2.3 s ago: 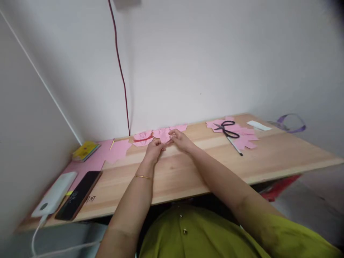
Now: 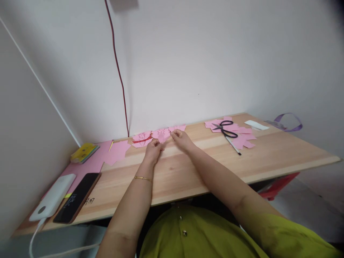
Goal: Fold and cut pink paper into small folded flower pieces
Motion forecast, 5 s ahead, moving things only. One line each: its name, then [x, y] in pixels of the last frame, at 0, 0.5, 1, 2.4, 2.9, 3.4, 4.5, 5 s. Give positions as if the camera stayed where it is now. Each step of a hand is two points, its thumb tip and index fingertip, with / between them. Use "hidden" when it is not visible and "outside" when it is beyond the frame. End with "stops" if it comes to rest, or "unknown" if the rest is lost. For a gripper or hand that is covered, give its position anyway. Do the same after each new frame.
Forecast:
small folded pink paper piece: [164, 136] [165, 139] [164, 139] [167, 143] [167, 142] [168, 140] [169, 142] [170, 142]
right hand: [171, 133]/[173, 138] [167, 143]/[167, 143] [167, 141]/[169, 144] [169, 144]/[166, 142] [169, 141]/[167, 138] [167, 142]/[168, 143] [168, 137]/[174, 143] [169, 135]/[170, 141]

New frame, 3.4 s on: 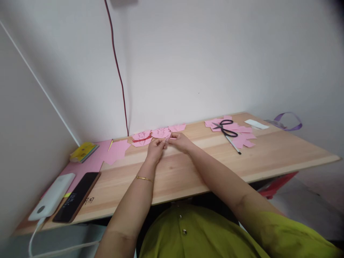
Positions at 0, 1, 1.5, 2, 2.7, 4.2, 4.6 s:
right hand: [167, 141]/[168, 142] [168, 136]/[174, 142] [169, 134]/[170, 141] [166, 139]/[167, 140] [166, 141]/[170, 143] stops

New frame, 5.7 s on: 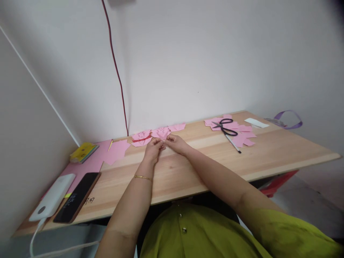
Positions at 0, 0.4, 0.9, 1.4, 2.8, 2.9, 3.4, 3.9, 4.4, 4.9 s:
right hand: [164, 141]/[168, 144] [164, 142]/[167, 145] [163, 144]/[164, 147] [164, 144]/[163, 147] [162, 142]/[165, 144] [162, 142]/[165, 145] [163, 145]/[163, 149] [162, 145]/[163, 148] [163, 144]/[164, 143] [163, 144]/[164, 143]

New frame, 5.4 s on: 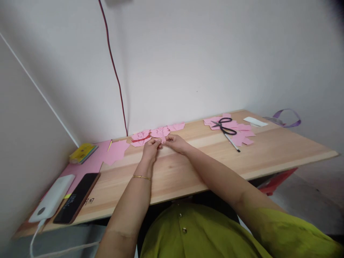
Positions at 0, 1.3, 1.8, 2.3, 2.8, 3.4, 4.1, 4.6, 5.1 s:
right hand: [163, 143]/[164, 143] [163, 143]/[164, 144] [163, 143]/[164, 143] [163, 143]/[164, 143] [163, 143]/[165, 144] [163, 142]/[166, 141] [163, 141]/[165, 140] [166, 134]/[168, 142] [165, 135]/[169, 142]

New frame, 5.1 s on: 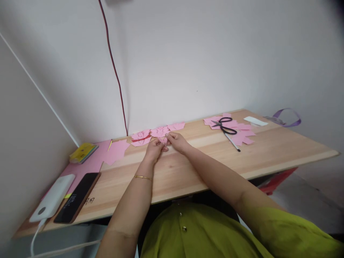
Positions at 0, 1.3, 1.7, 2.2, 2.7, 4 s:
right hand: [166, 135]/[169, 142] [163, 141]/[164, 141] [164, 140]/[163, 141] [165, 135]/[164, 136] [163, 141]/[164, 138] [165, 141]/[164, 141]

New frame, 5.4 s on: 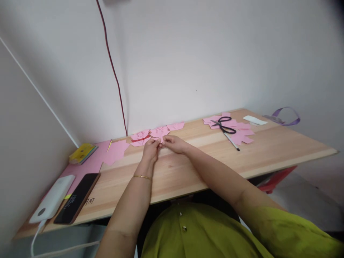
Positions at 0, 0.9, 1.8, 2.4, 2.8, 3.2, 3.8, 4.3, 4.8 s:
right hand: [161, 144]/[164, 146] [161, 144]/[162, 146] [165, 135]/[166, 135] [163, 136]/[166, 138] [163, 139]/[163, 137] stops

